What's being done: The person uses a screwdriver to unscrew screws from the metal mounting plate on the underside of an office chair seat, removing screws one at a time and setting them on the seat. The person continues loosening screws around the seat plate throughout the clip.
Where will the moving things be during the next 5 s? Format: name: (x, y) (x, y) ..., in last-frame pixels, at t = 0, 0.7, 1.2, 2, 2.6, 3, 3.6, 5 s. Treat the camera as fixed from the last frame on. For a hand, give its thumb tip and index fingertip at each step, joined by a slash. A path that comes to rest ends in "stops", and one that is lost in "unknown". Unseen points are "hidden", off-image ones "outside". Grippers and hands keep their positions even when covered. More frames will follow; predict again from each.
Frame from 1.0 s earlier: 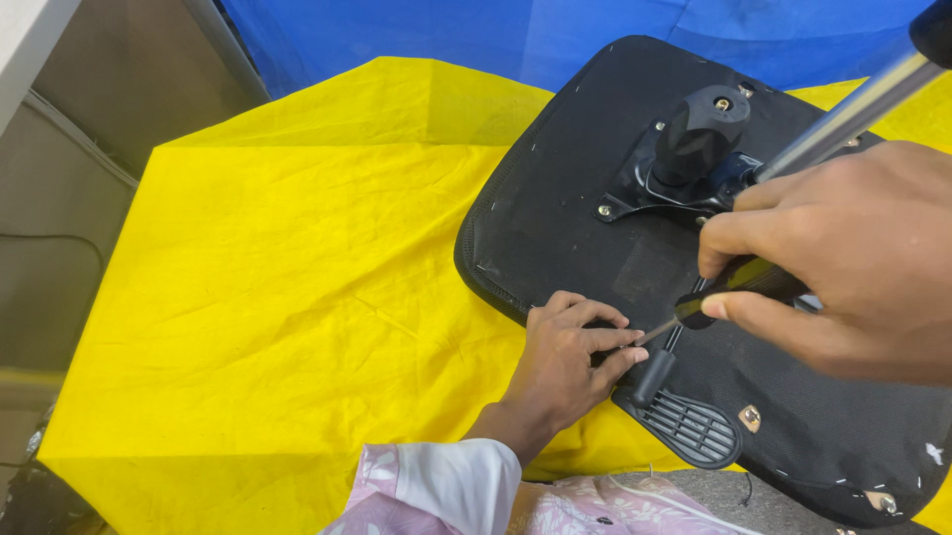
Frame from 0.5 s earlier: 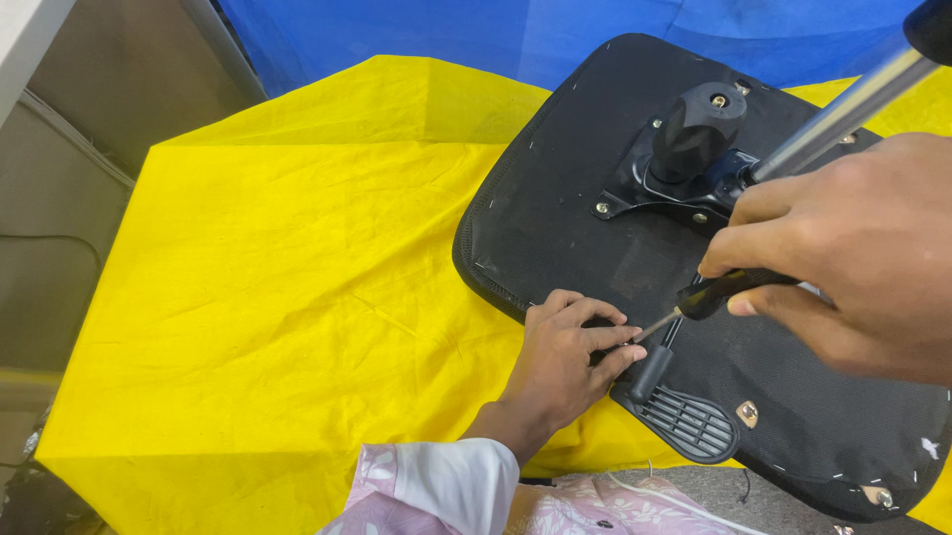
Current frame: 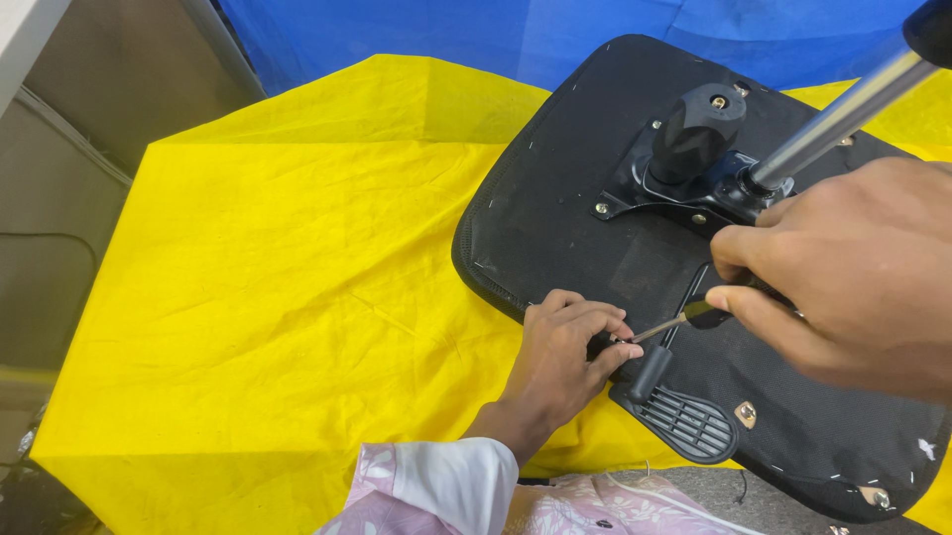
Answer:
black-handled screwdriver: (705, 309) (708, 299) (711, 291) (711, 299) (717, 298) (712, 293) (720, 291) (728, 291)
left hand: (636, 358)/(622, 339) (634, 354)/(625, 336) (636, 349)/(627, 333) (633, 355)/(627, 337) (630, 355)/(628, 328) (636, 354)/(626, 302) (641, 358)/(621, 290) (627, 339)/(611, 283)
right hand: (734, 314)/(745, 290) (732, 310)/(740, 283) (760, 311)/(720, 287) (752, 318)/(734, 286) (777, 316)/(743, 283) (757, 309)/(743, 284) (765, 309)/(733, 268) (784, 312)/(743, 255)

